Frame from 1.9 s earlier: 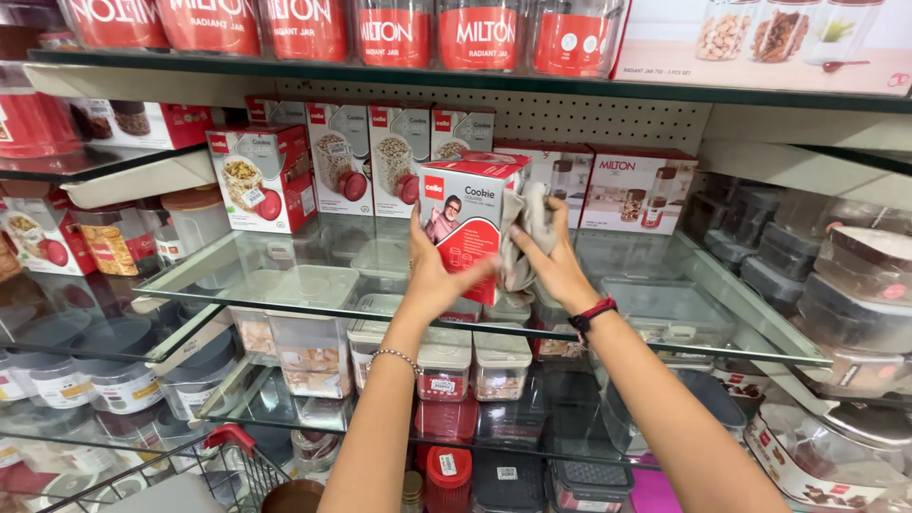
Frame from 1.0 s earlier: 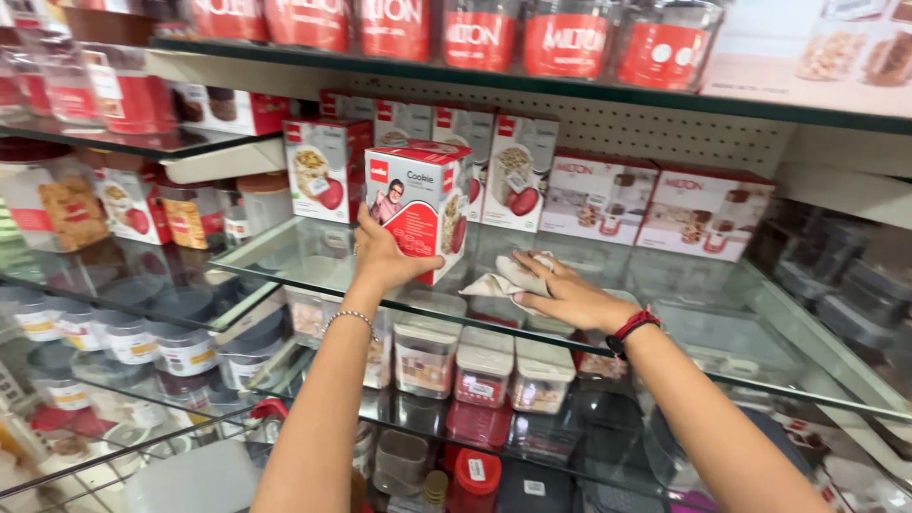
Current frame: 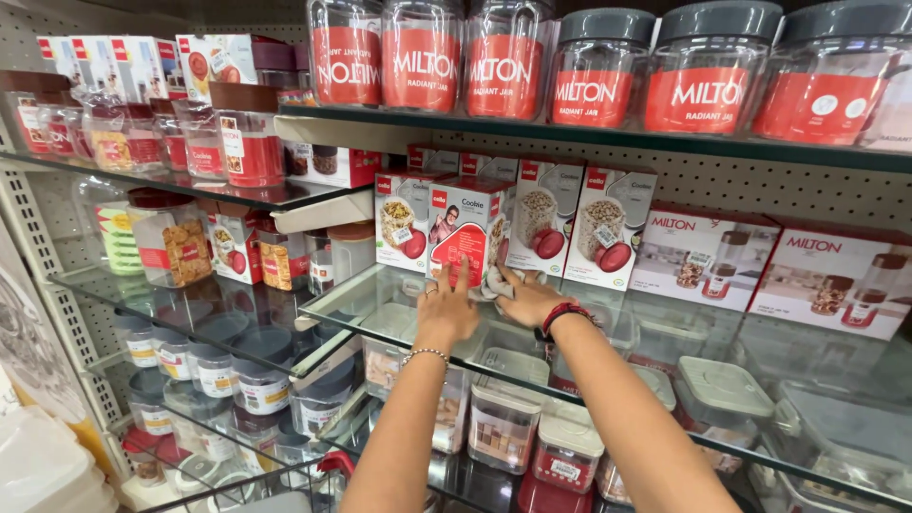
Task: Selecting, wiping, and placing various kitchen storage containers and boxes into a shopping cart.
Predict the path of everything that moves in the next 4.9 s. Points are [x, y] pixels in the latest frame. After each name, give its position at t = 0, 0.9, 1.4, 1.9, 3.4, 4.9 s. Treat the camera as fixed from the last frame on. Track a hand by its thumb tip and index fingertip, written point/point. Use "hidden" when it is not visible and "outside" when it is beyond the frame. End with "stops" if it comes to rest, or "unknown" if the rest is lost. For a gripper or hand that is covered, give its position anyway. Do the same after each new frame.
grey wiping cloth: [497, 284] [501, 298] [461, 344] outside [775, 234] [755, 214]
Cello cookie jar box: hidden hidden outside outside [707, 363] [716, 300]
left hand: [473, 304]/[461, 255] [471, 301]/[460, 279] [430, 369]/[427, 346] outside [734, 396]/[581, 240] [703, 319]/[631, 262]
right hand: [498, 302]/[500, 262] [499, 320]/[504, 287] [475, 381]/[461, 335] outside [786, 279]/[788, 219] [742, 266]/[746, 217]

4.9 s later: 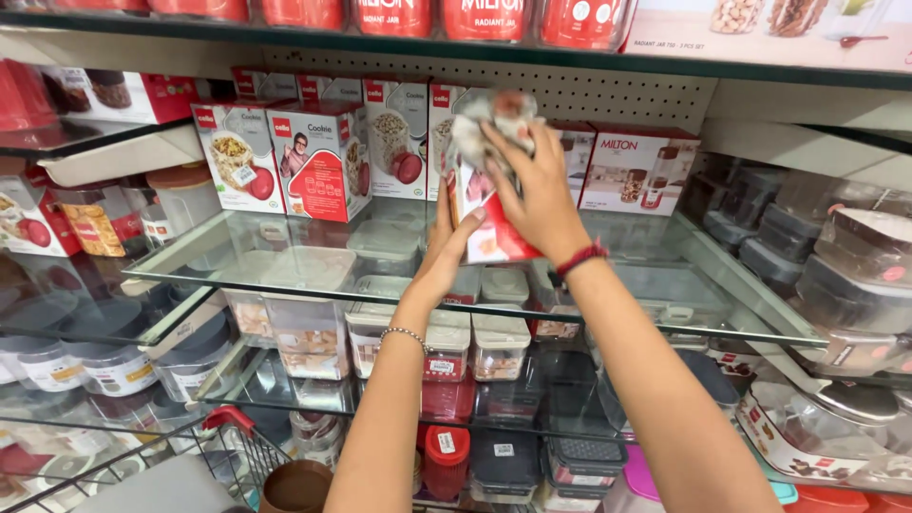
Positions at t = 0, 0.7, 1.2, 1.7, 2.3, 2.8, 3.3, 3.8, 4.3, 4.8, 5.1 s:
grey wiping cloth: [492, 125] [485, 118] [556, 183] [527, 112] [533, 123] [536, 195] [541, 209] [530, 219] [487, 213] [431, 205] [422, 196]
Cello cookie jar box: [496, 200] [478, 192] [492, 182] [491, 203] [489, 186] [463, 192] [471, 193] [453, 195] [405, 206] [350, 162] [347, 150]
left hand: [481, 215]/[439, 176] [476, 219]/[434, 178] [438, 197]/[421, 178] [496, 237]/[429, 168] [489, 223]/[450, 179] [434, 200]/[410, 184] [428, 213]/[419, 204] [432, 217]/[406, 200] [404, 208]/[374, 198] [353, 206]/[332, 207] [351, 198]/[336, 216]
right hand: [489, 169]/[484, 128] [488, 168]/[485, 113] [523, 223]/[565, 169] [514, 152]/[529, 91] [519, 159]/[515, 138] [496, 235]/[541, 174] [520, 226]/[536, 203] [514, 230]/[514, 217] [447, 262]/[483, 197] [382, 228]/[423, 195] [383, 213]/[426, 190]

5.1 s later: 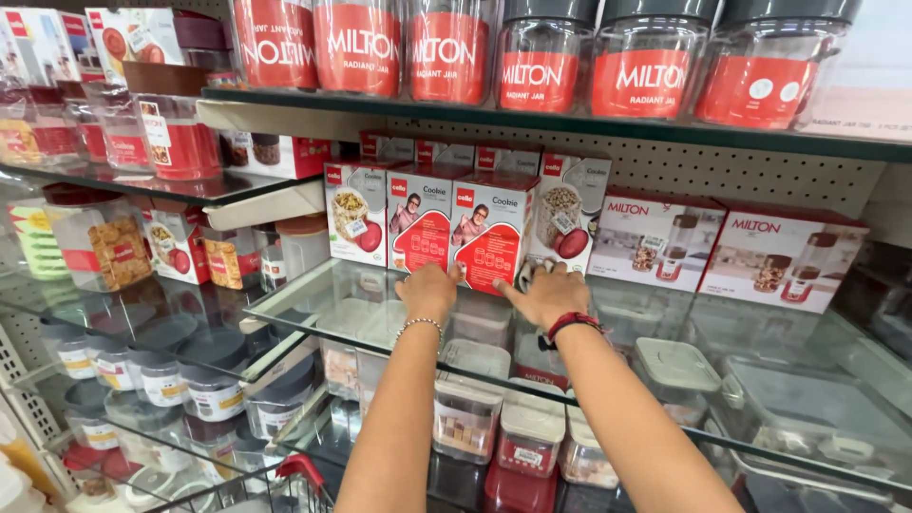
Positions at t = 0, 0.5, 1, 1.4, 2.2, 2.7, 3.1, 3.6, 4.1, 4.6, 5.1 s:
grey wiping cloth: [534, 271] [456, 282] [398, 271] [399, 270] [397, 272] [400, 274] [424, 272] [410, 271] [404, 283] [543, 308] [516, 296]
Cello cookie jar box: [422, 219] [422, 219] [422, 219] [422, 219] [422, 219] [422, 219] [440, 226] [425, 218] [422, 221] [428, 231] [428, 231]
Cello cookie jar box: [358, 212] [358, 212] [368, 208] [369, 216] [371, 224] [359, 233] [376, 221] [359, 215] [354, 214] [363, 223] [363, 223]
left hand: [458, 265]/[439, 281] [418, 272]/[421, 271] [367, 243]/[315, 227] [355, 248]/[322, 226] [323, 221]/[315, 214] [364, 225]/[294, 212] [373, 269]/[334, 216] [376, 270]/[336, 229] [379, 283]/[378, 235] [433, 308]/[393, 271] [467, 312]/[440, 269]
right hand: [495, 286]/[538, 264] [458, 301]/[465, 268] [378, 300]/[399, 252] [384, 288]/[408, 244] [386, 285]/[401, 242] [389, 287]/[418, 257] [421, 283]/[446, 242] [416, 290]/[421, 226] [415, 302]/[415, 264] [534, 329]/[564, 297] [519, 313]/[527, 251]

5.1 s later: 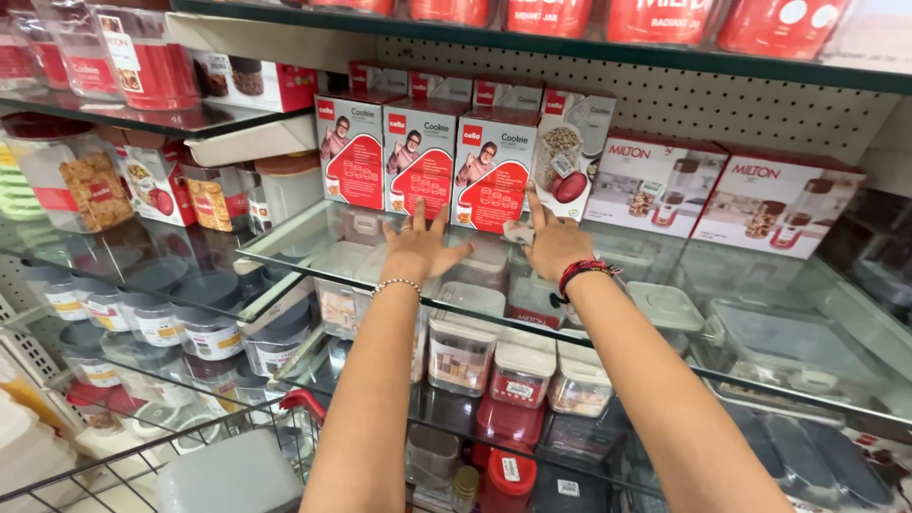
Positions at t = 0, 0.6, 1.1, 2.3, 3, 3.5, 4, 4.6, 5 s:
grey wiping cloth: [520, 232] [521, 245] [338, 299] [194, 319] [882, 283] [607, 220] [679, 226] [614, 226] [738, 244]
red and white Milton box: hidden outside outside [167, 337] [720, 305] [656, 287] [689, 288] [649, 298] [681, 296]
left hand: [470, 248]/[441, 205] [460, 245]/[429, 220] [296, 372]/[289, 342] outside [694, 370]/[633, 263] [659, 301]/[626, 240] [641, 314]/[590, 221] [628, 334]/[570, 210] [630, 336]/[592, 216]
right hand: [523, 250]/[534, 186] [524, 261]/[534, 228] [354, 314]/[322, 277] [148, 376]/[168, 345] [840, 298]/[859, 273] [607, 224]/[603, 195] [680, 237]/[680, 222] [616, 243]/[628, 211] [744, 264]/[746, 258]

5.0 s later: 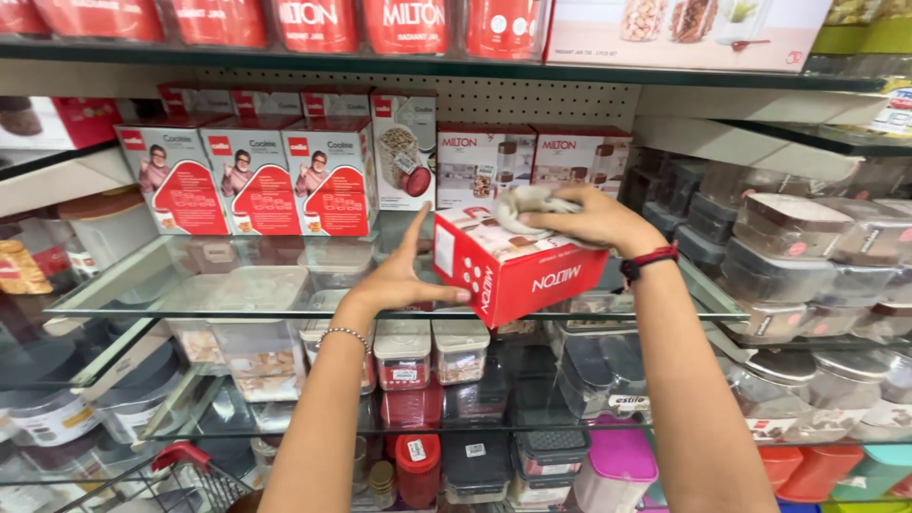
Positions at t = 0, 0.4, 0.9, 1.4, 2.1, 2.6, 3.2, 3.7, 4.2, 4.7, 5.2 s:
grey wiping cloth: [529, 208] [557, 189] [558, 119] [493, 165] [508, 170] [482, 181] [494, 176] [522, 185] [563, 167] [510, 178] [459, 235]
red and white Milton box: [519, 261] [523, 258] [500, 240] [452, 213] [449, 224] [440, 208] [438, 205] [450, 213] [468, 218] [472, 209] [435, 204]
left hand: [461, 301]/[418, 204] [460, 314]/[414, 196] [477, 294]/[434, 192] [452, 253]/[392, 187] [438, 250]/[393, 203] [396, 211]/[377, 196] [382, 206]/[377, 205] [416, 231]/[393, 206] [438, 258]/[417, 213] [438, 271]/[424, 214] [443, 272]/[361, 191]
right hand: [531, 223]/[541, 218] [546, 208]/[572, 200] [564, 109]/[570, 122] [508, 193]/[518, 162] [504, 209]/[522, 179] [480, 226]/[481, 189] [492, 210]/[504, 189] [515, 202]/[533, 186] [555, 186]/[558, 170] [508, 201]/[533, 169] [473, 239]/[477, 200]

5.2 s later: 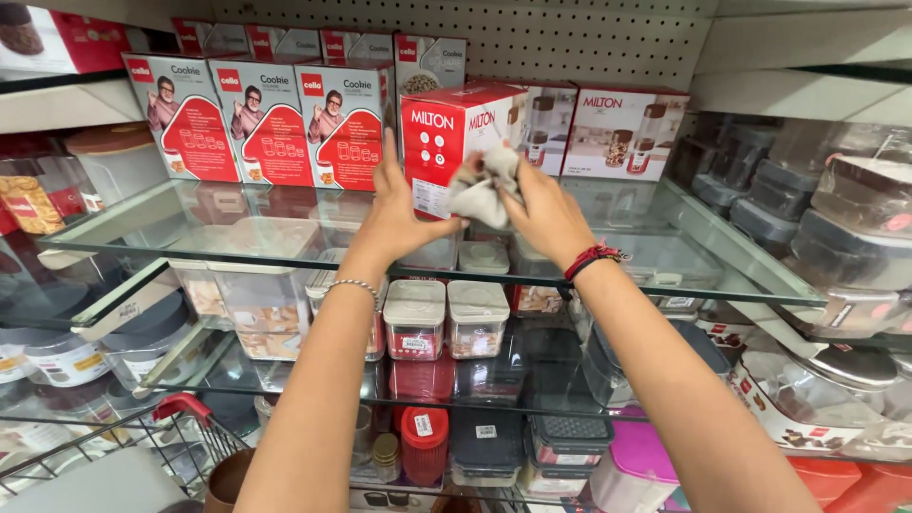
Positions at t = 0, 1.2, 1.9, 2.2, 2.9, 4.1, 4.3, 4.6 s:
grey wiping cloth: [486, 185] [499, 199] [412, 219] [156, 378] outside outside [841, 82] [652, 61]
red and white Milton box: hidden hidden outside outside outside [677, 192] [677, 183] [612, 180]
left hand: [465, 226]/[379, 129] [418, 177]/[418, 185] [370, 244]/[370, 239] [123, 451]/[115, 415] outside [685, 183]/[657, 50] [694, 192]/[633, 38] [615, 198]/[544, 115]
right hand: [501, 190]/[508, 146] [503, 196]/[524, 174] [423, 236]/[436, 217] [177, 382]/[179, 338] outside outside [845, 64]/[874, 53] [621, 83]/[646, 73]

